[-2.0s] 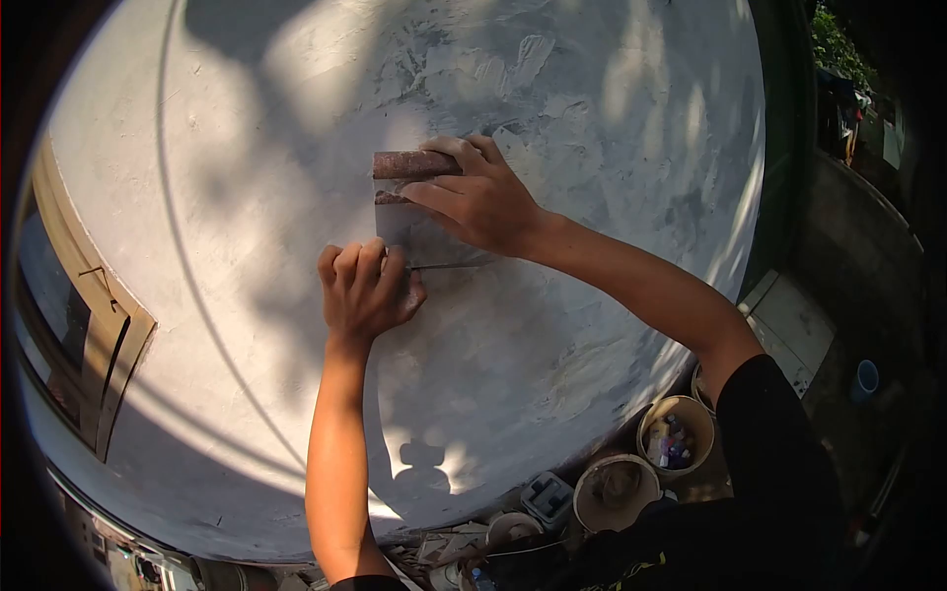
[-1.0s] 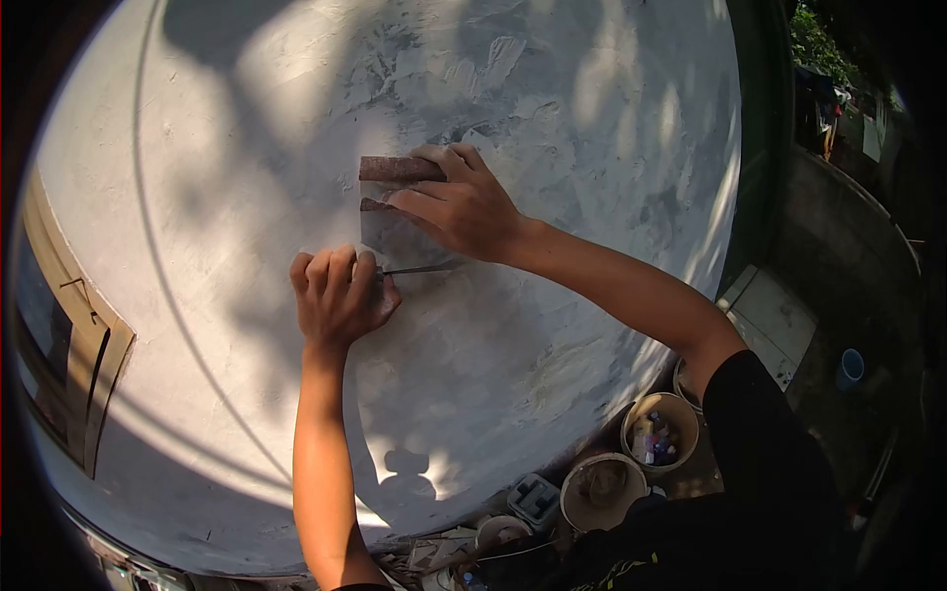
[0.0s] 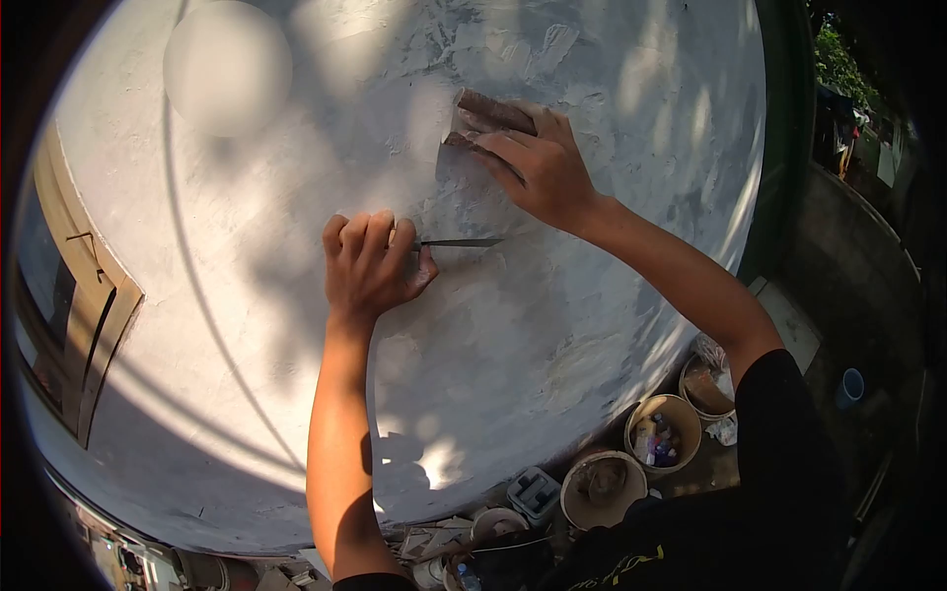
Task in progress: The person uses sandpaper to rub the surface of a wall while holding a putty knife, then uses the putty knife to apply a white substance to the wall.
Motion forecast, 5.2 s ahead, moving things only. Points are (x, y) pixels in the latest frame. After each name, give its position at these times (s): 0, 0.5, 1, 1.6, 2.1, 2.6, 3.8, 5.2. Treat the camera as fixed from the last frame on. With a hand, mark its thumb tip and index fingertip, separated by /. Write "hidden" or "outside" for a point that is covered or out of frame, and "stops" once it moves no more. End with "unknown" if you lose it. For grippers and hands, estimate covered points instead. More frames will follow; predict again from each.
folded brown sandpaper: (485, 121) (509, 135) (518, 96) (570, 86) (572, 38) (577, 40) (576, 58) (716, 359)
metal putty knife: (441, 242) (439, 241) (441, 245) (440, 245) (441, 245) (443, 248) (439, 246) (567, 43)
left hand: (415, 250)/(403, 231) (413, 248)/(401, 229) (417, 251)/(401, 234) (413, 254)/(402, 233) (414, 253)/(402, 232) (416, 254)/(403, 233) (410, 254)/(400, 231) (560, 92)/(569, 54)
right hand: (485, 162)/(476, 146) (508, 170)/(496, 153) (516, 135)/(506, 120) (557, 114)/(557, 93) (558, 63)/(560, 41) (565, 73)/(564, 40) (551, 96)/(558, 59) (712, 365)/(716, 351)

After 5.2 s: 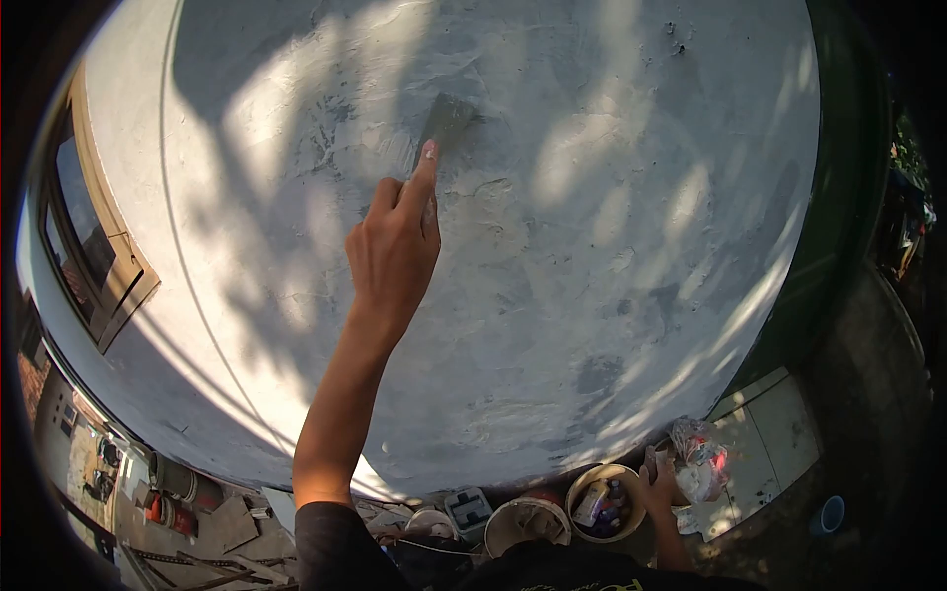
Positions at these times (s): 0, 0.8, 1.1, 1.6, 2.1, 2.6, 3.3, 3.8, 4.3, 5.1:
folded brown sandpaper: (651, 464) (648, 485) (651, 492) (653, 503) (654, 527) hidden hidden hidden hidden hidden
metal putty knife: (438, 133) (406, 145) (398, 144) (397, 137) (401, 129) (393, 136) (396, 129) (410, 130) (397, 137) (405, 139)
left hand: (422, 193)/(431, 150) (375, 193)/(397, 160) (356, 185)/(383, 156) (353, 168)/(386, 140) (350, 162)/(385, 133) (346, 161)/(378, 137) (349, 156)/(380, 130) (359, 160)/(396, 132) (352, 166)/(383, 139) (350, 172)/(387, 144)
right hand: (643, 469)/(657, 455) (639, 488)/(649, 480) (642, 496)/(654, 486) (646, 508)/(660, 498) (647, 524)/(656, 524) (636, 563)/(642, 561) (642, 563)/(647, 563) (647, 549)/(650, 551) (643, 555)/(646, 565) (636, 575)/(642, 574)

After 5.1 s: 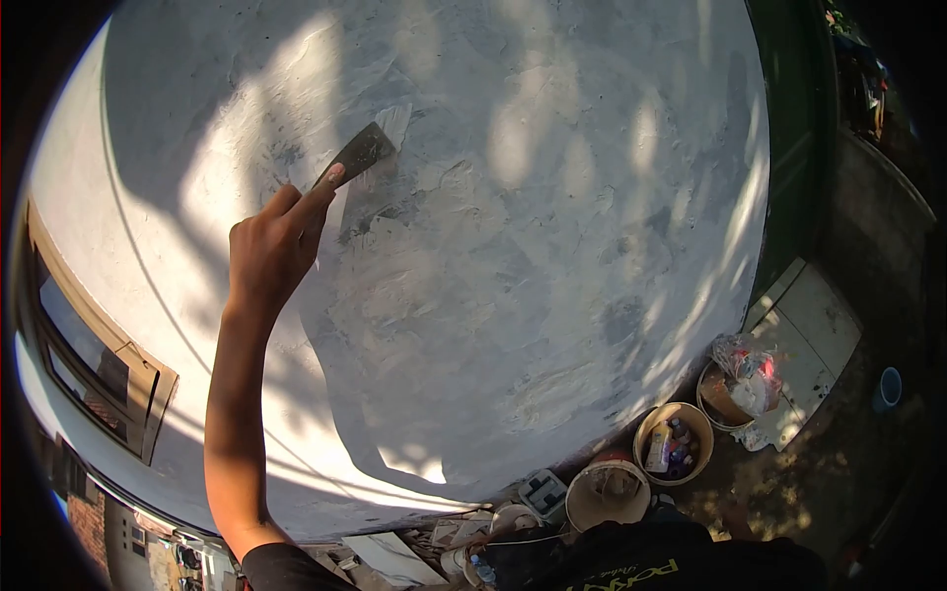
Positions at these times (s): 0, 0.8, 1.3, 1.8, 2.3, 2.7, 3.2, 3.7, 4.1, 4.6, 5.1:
metal putty knife: (354, 158) (362, 143) (373, 144) (382, 145) (374, 165) (387, 147) (386, 154) (395, 137) (382, 156) (368, 150) (342, 139)
left hand: (314, 207)/(338, 169) (326, 184)/(352, 147) (334, 193)/(360, 154) (344, 192)/(371, 155) (344, 211)/(367, 174) (351, 197)/(372, 161) (359, 198)/(381, 162) (362, 189)/(380, 152) (358, 205)/(375, 168) (338, 203)/(353, 167) (305, 178)/(332, 144)
right hand: (723, 504)/(728, 502) (727, 482)/(730, 492) (730, 488)/(737, 487) (736, 473)/(738, 481) (730, 470)/(732, 482) (728, 465)/(729, 477) (730, 485)/(737, 483) (732, 460)/(731, 477) (733, 473)/(735, 483) (729, 472)/(731, 483) (728, 490)/(735, 490)

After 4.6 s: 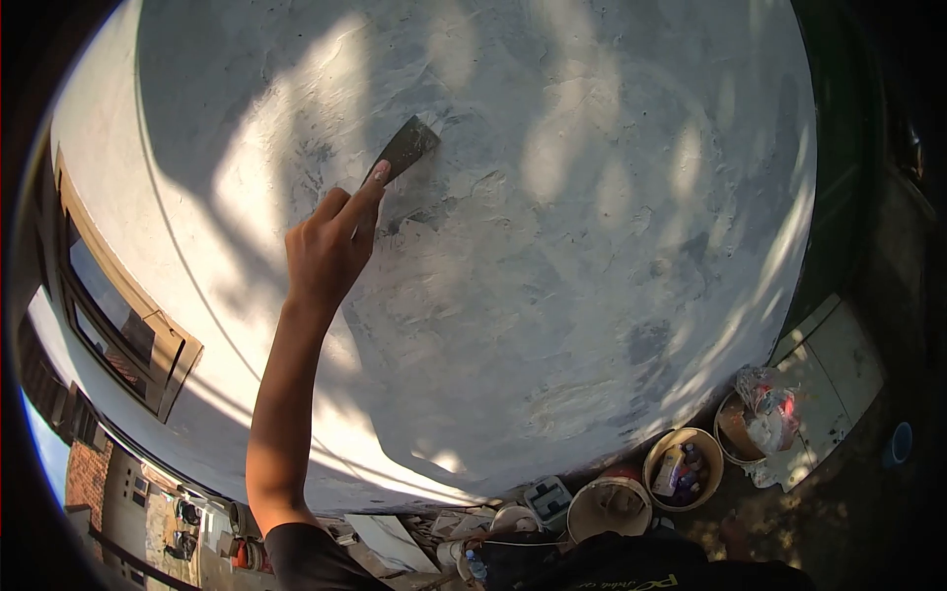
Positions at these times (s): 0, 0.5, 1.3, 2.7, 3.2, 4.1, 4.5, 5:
folded brown sandpaper: hidden hidden hidden (418, 192) (405, 190) (422, 182) (444, 164) (482, 144)
metal putty knife: (400, 154) (374, 142) (365, 137) (244, 192) stops
left hand: (368, 204)/(383, 171) (335, 178)/(362, 147) (340, 181)/(354, 145) (258, 227)/(236, 210) stops
right hand: (730, 509)/(730, 521) (726, 526)/(733, 528) (732, 501)/(738, 500) (406, 246)/(400, 191) (396, 235)/(386, 181) (414, 226)/(409, 172) (431, 211)/(429, 159) (460, 189)/(466, 142)

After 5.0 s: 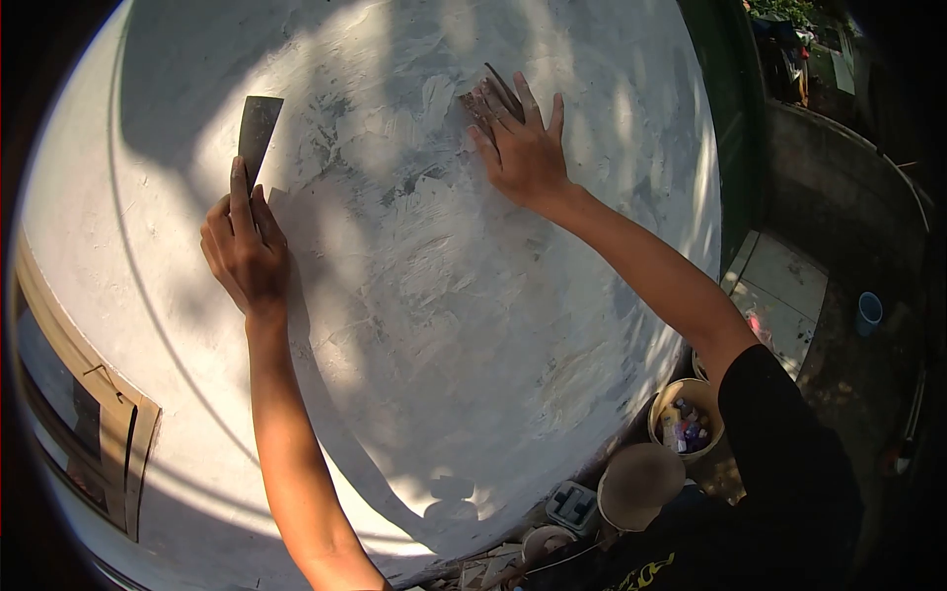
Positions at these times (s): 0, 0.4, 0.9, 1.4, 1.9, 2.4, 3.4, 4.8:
folded brown sandpaper: (491, 100) (498, 136) (514, 167) (474, 245) (457, 253) (424, 248) (450, 208) (455, 107)
metal putty knife: (254, 142) (259, 141) (266, 140) (276, 136) (270, 138) (268, 138) (266, 140) (260, 143)
left hand: (258, 191)/(241, 158) (259, 190)/(246, 157) (264, 190)/(254, 157) (268, 190)/(261, 155) (264, 191)/(255, 158) (265, 190)/(256, 157) (266, 191)/(256, 160) (260, 195)/(246, 162)
right hand: (473, 142)/(474, 102) (486, 175)/(484, 133) (491, 207)/(490, 168) (466, 287)/(453, 252) (451, 288)/(438, 257) (424, 285)/(409, 260) (443, 254)/(430, 224) (449, 149)/(439, 117)

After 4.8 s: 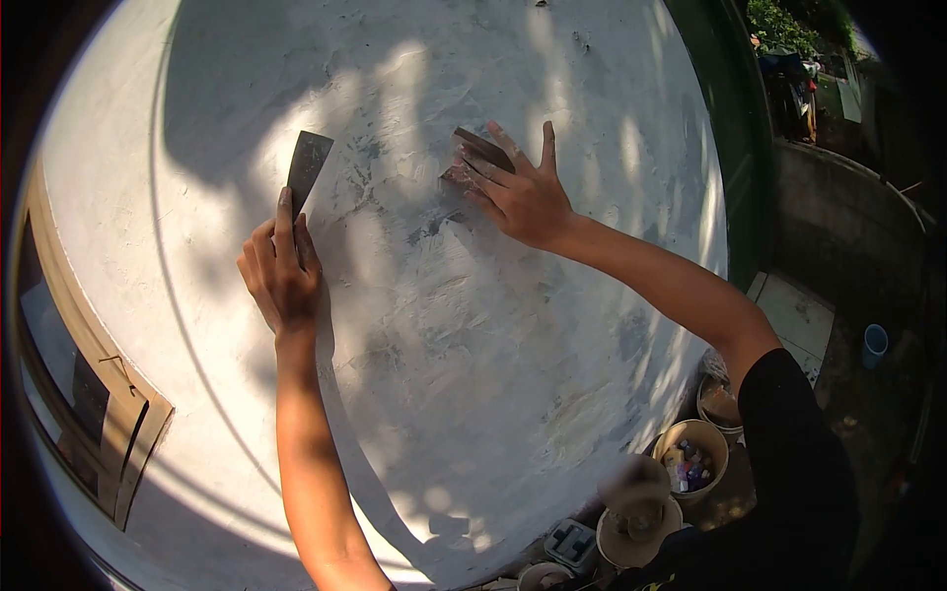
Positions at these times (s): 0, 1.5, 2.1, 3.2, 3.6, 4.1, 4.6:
folded brown sandpaper: (478, 157) (499, 245) (529, 261) (532, 258) (528, 289) (558, 329) (540, 299)
metal putty knife: (302, 174) (282, 187) (271, 188) stops
left hand: (298, 223)/(288, 191) (295, 219)/(268, 210) (286, 226)/(262, 217) stops
right hand: (471, 196)/(463, 166) (498, 283)/(486, 255) (529, 292)/(521, 268) (525, 295)/(521, 269) (518, 322)/(513, 299) (548, 350)/(542, 328) (533, 325)/(526, 303)

